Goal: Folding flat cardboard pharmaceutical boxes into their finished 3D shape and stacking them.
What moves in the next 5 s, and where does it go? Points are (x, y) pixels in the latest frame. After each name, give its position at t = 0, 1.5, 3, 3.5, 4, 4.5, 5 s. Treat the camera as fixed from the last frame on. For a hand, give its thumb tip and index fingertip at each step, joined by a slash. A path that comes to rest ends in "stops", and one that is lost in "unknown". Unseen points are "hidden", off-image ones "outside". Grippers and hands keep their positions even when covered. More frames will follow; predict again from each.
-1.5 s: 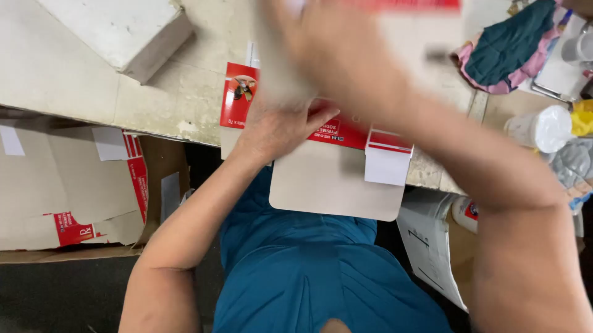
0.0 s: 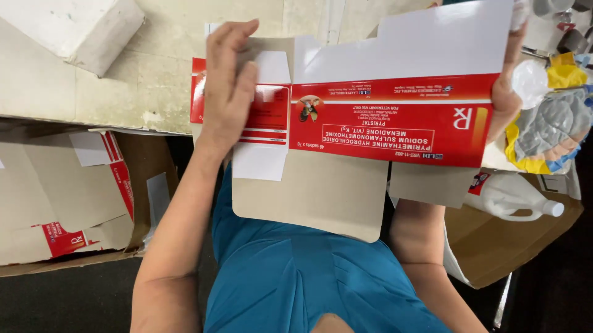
red and white cardboard medicine box: (357, 125) (293, 109) (311, 122) (308, 122) (310, 120) (306, 117) (310, 134)
left hand: (249, 62)/(256, 34) (185, 30)/(217, 38) (281, 122)/(241, 70) (284, 121)/(238, 66) (282, 116)/(236, 89) (288, 87)/(307, 34) (316, 76)/(325, 47)
right hand: (503, 81)/(518, 17) (365, 78)/(445, 39) (532, 99)/(539, 66) (430, 80)/(409, 71) (262, 61)/(234, 43) (377, 91)/(430, 53) (351, 135)/(393, 32)

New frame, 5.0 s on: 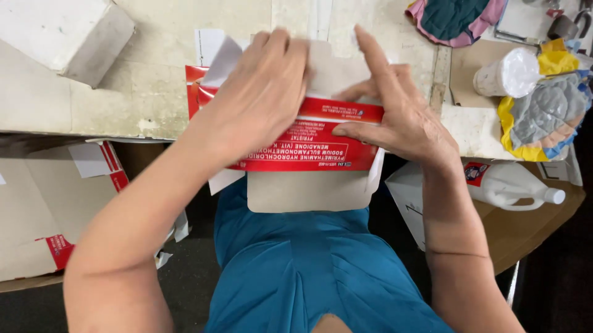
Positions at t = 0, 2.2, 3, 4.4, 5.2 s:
red and white cardboard medicine box: (296, 137) (284, 131) stops
red and white cardboard medicine box: hidden (274, 20) (384, 97) (290, 113) (291, 115)
left hand: (295, 80)/(303, 52) (289, 100)/(267, 75) (222, 62)/(204, 26) (265, 120)/(210, 65) (268, 124)/(213, 67)
right hand: (337, 136)/(368, 33) (221, 30)/outside (515, 42)/outside (344, 92)/(404, 31) (406, 72)/(391, 64)

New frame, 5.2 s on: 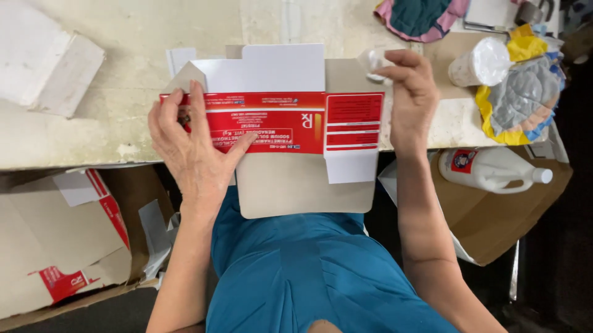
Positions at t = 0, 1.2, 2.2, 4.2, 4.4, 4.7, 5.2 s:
red and white cardboard medicine box: (278, 128) (292, 154) (310, 149) (275, 135) stops
red and white cardboard medicine box: hidden hidden hidden hidden (221, 7) (265, 133) (336, 120)
left hand: (256, 138)/(195, 88) (287, 90)/(289, 57) (329, 127)/(314, 123) (293, 113)/(258, 54) (289, 117)/(256, 61) (204, 117)/(201, 80) (207, 90)/(182, 57)
right hand: (389, 76)/(373, 69) (337, 139)/(383, 34) (283, 91)/(256, 23) unknown

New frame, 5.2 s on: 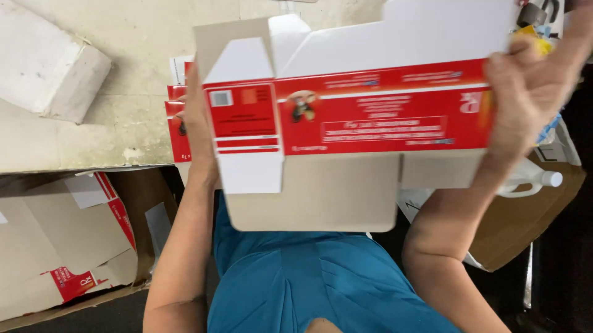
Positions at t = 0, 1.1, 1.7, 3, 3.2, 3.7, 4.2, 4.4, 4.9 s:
red and white cardboard medicine box: (343, 120) (300, 139) (286, 128) (312, 120) (309, 120) (306, 121) (293, 127) (279, 130) (270, 136)
left hand: (217, 91)/(193, 60) (215, 110)/(237, 92) (208, 93)/(145, 45) (268, 133)/(209, 87) (266, 135)/(208, 88) (267, 138)/(211, 91) (267, 130)/(219, 112) (265, 129)/(218, 113) (264, 102)/(269, 47)
right hand: (473, 65)/outside (377, 93)/(416, 40) (334, 92)/(379, 47) (517, 86)/(510, 60) (449, 70)/(462, 42) (400, 71)/(390, 58) (287, 85)/(262, 66) (243, 86)/(204, 75) (359, 99)/(432, 65)

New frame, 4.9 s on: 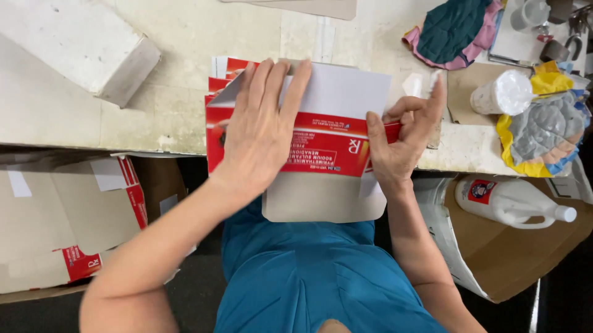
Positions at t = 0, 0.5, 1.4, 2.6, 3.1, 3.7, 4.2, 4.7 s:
red and white cardboard medicine box: (310, 139) (337, 155) (375, 166) (319, 140) (299, 141) stops
red and white cardboard medicine box: hidden hidden hidden hidden hidden (282, 57) (288, 128) (357, 135)
left hand: (286, 111)/(298, 62) (314, 118)/(307, 103) (352, 137)/(337, 131) (315, 131)/(286, 75) (316, 132)/(286, 74) (304, 139)/(281, 94) (260, 102)/(247, 66) (255, 92)/(247, 56)
right hand: (374, 114)/(445, 86) (340, 151)/(358, 75) (320, 111)/(281, 45) (337, 68)/(351, 19) unknown

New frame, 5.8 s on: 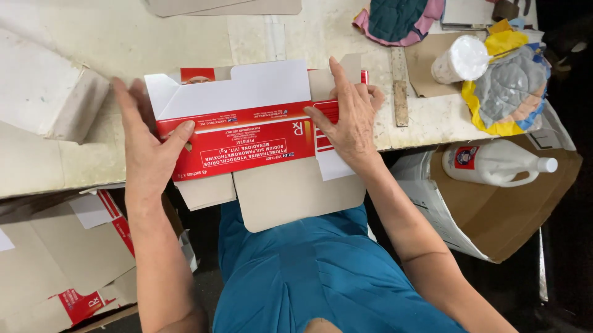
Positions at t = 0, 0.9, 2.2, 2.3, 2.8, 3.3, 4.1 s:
red and white cardboard medicine box: (269, 143) (279, 138) (277, 140) (279, 138) (280, 136) (270, 143) (298, 157)
left hand: (189, 124)/(118, 78) (255, 147)/(188, 105) (254, 150)/(195, 109) (254, 149)/(193, 111) (254, 144)/(203, 128) (246, 107)/(246, 61) (311, 156)/(294, 161)
right hand: (304, 112)/(333, 64) (331, 95)/(372, 42) (377, 83)/(361, 72) (379, 86)/(366, 81) (229, 107)/(188, 95) (333, 103)/(384, 59) (289, 109)/(253, 17)

